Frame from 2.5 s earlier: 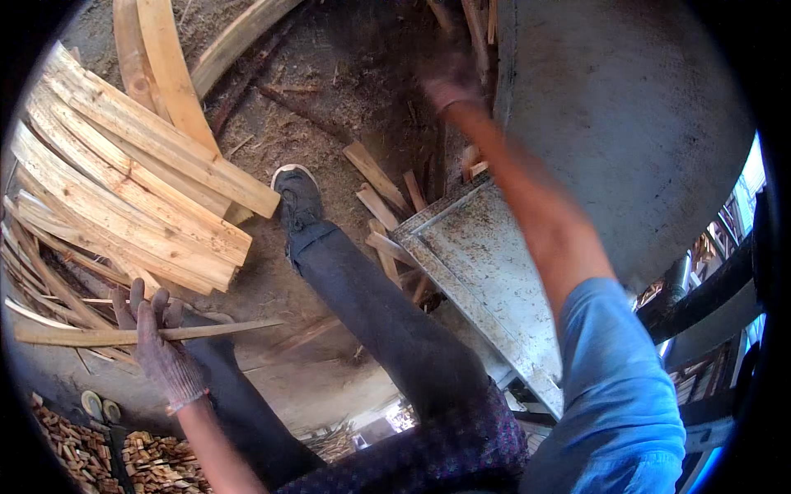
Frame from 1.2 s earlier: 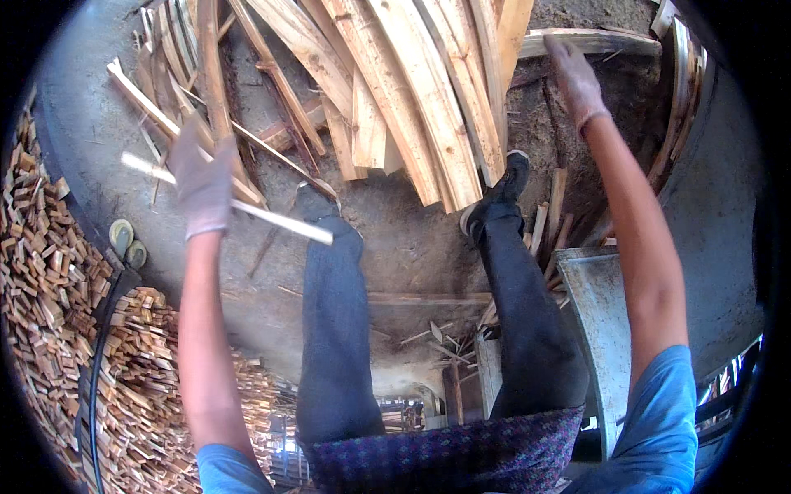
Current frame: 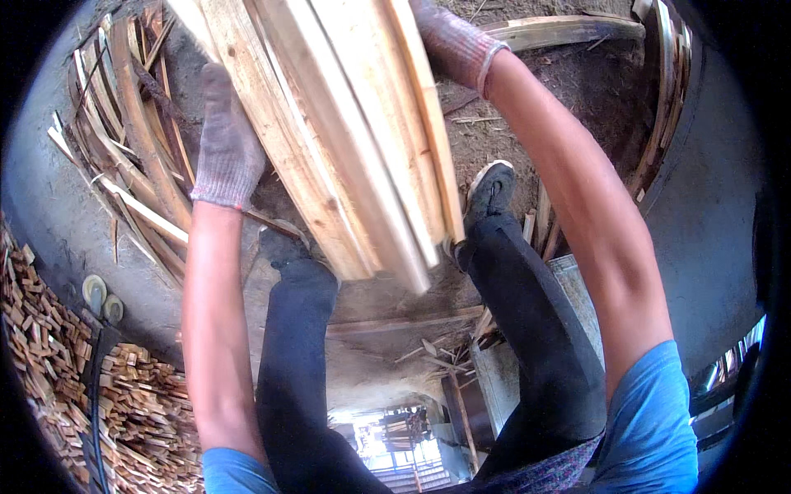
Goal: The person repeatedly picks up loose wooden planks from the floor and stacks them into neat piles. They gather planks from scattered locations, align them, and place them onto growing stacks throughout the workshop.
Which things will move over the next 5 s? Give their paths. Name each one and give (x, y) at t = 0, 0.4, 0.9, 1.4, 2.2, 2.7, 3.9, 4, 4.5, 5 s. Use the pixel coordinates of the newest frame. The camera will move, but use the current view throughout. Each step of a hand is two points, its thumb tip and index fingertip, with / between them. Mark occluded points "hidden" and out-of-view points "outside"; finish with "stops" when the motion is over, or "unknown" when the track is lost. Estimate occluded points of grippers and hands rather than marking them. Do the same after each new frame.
bundle of long pale planks: (340, 117) (328, 123) (334, 202) (270, 485) hidden hidden hidden hidden hidden hidden
left hand: (215, 64)/(254, 55) (214, 77)/(257, 59) (206, 154)/(252, 123) outside/(204, 492) unknown
right hand: outside/(368, 11) outside/(360, 19) (403, 50)/(363, 84) unknown

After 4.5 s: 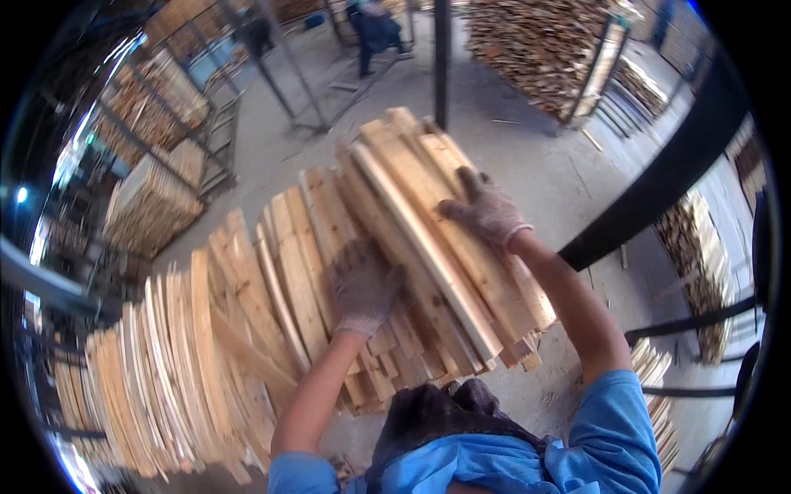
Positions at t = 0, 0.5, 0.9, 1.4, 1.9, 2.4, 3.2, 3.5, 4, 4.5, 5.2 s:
left hand: (398, 266)/(362, 239) (410, 262)/(374, 236) (364, 334)/(332, 296) (262, 399)/(247, 382) (323, 439)/(300, 428) (479, 490)/(479, 489) (494, 490)/(492, 487) outside (566, 441)/(561, 440) (576, 467)/(575, 461) (597, 478)/(596, 472)
right hand: (441, 208)/(467, 171) (461, 197)/(478, 172) (466, 190)/(481, 166) (490, 173)/(488, 160) (481, 156)/(480, 146) (461, 156)/(466, 139) (406, 436)/(382, 426) (431, 450)/(421, 446) (399, 463)/(402, 461) (453, 447)/(452, 440) (475, 491)/(467, 487)

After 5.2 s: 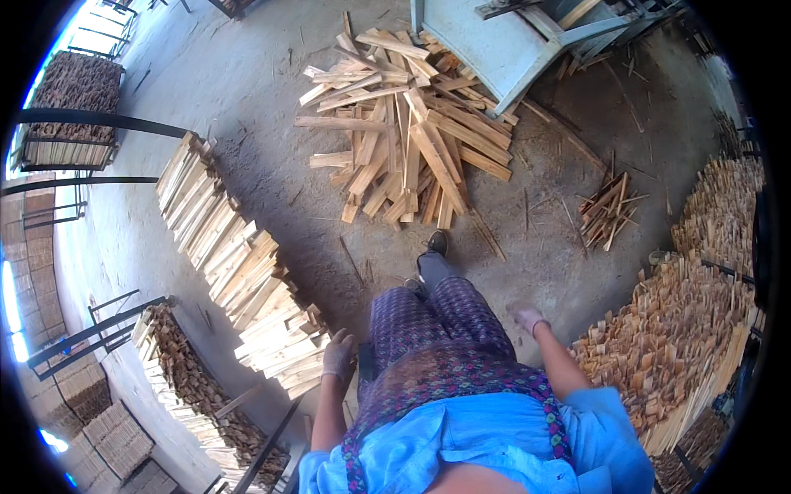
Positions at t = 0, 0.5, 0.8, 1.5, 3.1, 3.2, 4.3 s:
pair of dark bark-edged strips: hidden hidden (345, 152) (344, 172) (494, 244) (499, 247) (498, 234)
left hand: (350, 337)/(345, 331) (336, 279)/(331, 275) (349, 237)/(347, 238) (355, 198)/(360, 201) (481, 270)/(478, 262) (488, 273)/(484, 264) (356, 183)/(351, 183)
right hand: (507, 314)/(512, 312) (445, 204)/(456, 196) (401, 184)/(407, 174) (373, 155)/(383, 149) (491, 249)/(488, 257) (499, 249)/(497, 256) (389, 203)/(408, 201)

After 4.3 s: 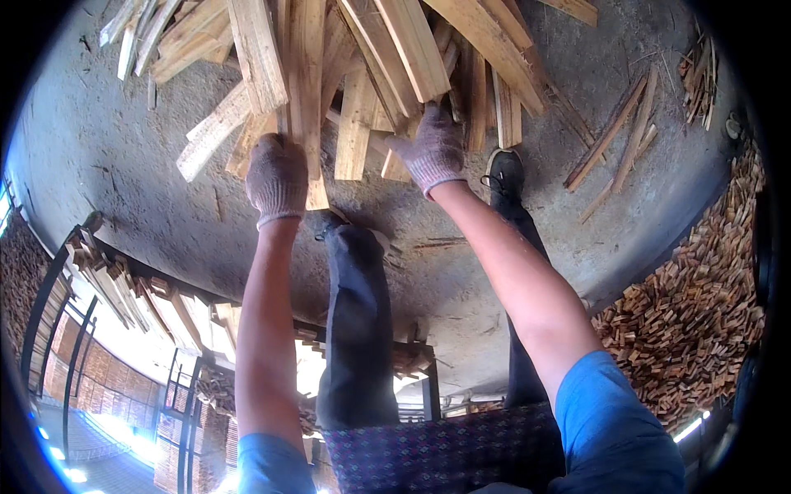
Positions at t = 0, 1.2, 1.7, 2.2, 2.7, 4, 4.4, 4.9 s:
rough brown wood slat: hidden (617, 195) (649, 169) (649, 169) (649, 169) (649, 169) hidden hidden
bundle of wide tan planks: hidden hidden hidden hidden hidden (378, 45) (378, 45) (409, 52)
left hand: (295, 142)/(284, 143) (577, 320)/(564, 296) (405, 41)/(391, 45) (404, 64)/(402, 61) (402, 125)/(405, 138) (550, 184)/(528, 141) (286, 89)/(234, 81) (268, 57)/(234, 64)
right hand: (392, 134)/(432, 109) (606, 236)/(592, 232) (494, 154)/(508, 136) (448, 137)/(462, 124) (434, 104)/(453, 96) (614, 187)/(635, 154) (557, 68)/(566, 46) (444, 89)/(470, 92)

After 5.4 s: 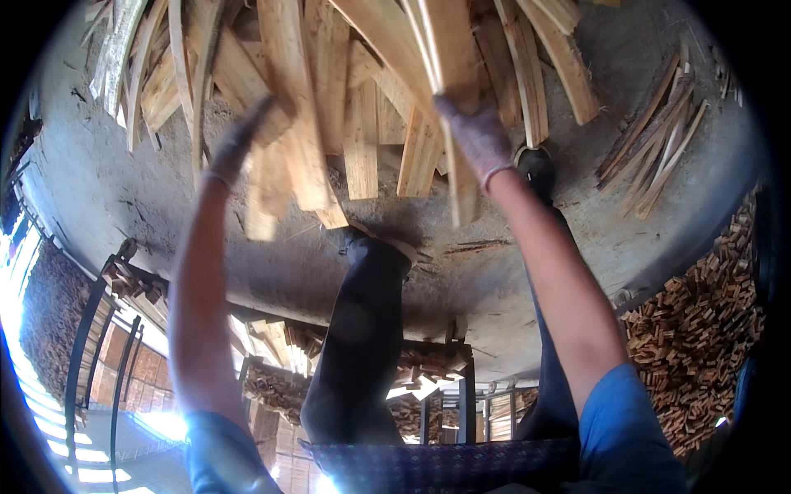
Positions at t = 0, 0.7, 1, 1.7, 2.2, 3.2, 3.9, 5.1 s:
bundle of wide tan planks: (365, 86) (376, 120) (386, 108) (420, 203) (472, 417) (471, 340) (327, 414) hidden
left hand: (271, 105)/(273, 101) (337, 131)/(336, 103) (346, 108)/(349, 98) (335, 167)/(354, 146) (422, 446)/(424, 403) (449, 325)/(469, 298) (366, 439)/(360, 394) (428, 362)/(416, 345)
right hand: (428, 103)/(463, 111) (420, 113)/(444, 93) (446, 79)/(442, 84) (504, 138)/(470, 127) (514, 414)/(488, 398) (507, 310)/(488, 312) (359, 465)/(335, 432) (560, 265)/(581, 219)

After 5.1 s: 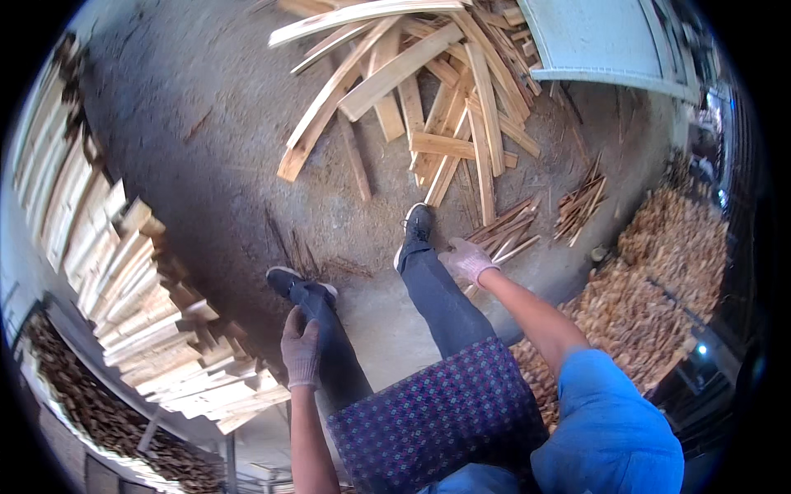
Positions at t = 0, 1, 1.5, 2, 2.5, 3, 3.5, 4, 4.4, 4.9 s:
bunch of flat tan boards: (470, 130) (470, 130) (460, 156) (450, 158) (421, 171) (424, 169) (405, 172) (433, 159) stops
long pale flat plank: (402, 68) (402, 68) (402, 68) (402, 68) (402, 68) (398, 141) (403, 158) stops
slender pale wood lath: hidden hidden hidden hidden (408, 49) (408, 49) (379, 106) (351, 60) hidden hidden
bunch of narrow wood offcuts: hidden hidden hidden hidden hidden (356, 97) (356, 97) (356, 97) (364, 103) (421, 161)
left hand: (312, 321)/(298, 308) (429, 146)/(424, 112) (449, 133)/(431, 116) (443, 139)/(431, 135) (411, 121)/(412, 88) (375, 147)/(358, 137) (351, 172)/(346, 159) (363, 111)/(350, 88) (381, 85)/(364, 77) (451, 201)/(438, 200)
right hand: (442, 256)/(454, 241) (484, 195)/(509, 185) (456, 163)/(447, 168) (452, 157)/(436, 160) (389, 180)/(380, 185) (399, 172)/(390, 177) (384, 191)/(378, 204) (393, 113)/(404, 96) (386, 124)/(390, 122) (450, 233)/(447, 239)

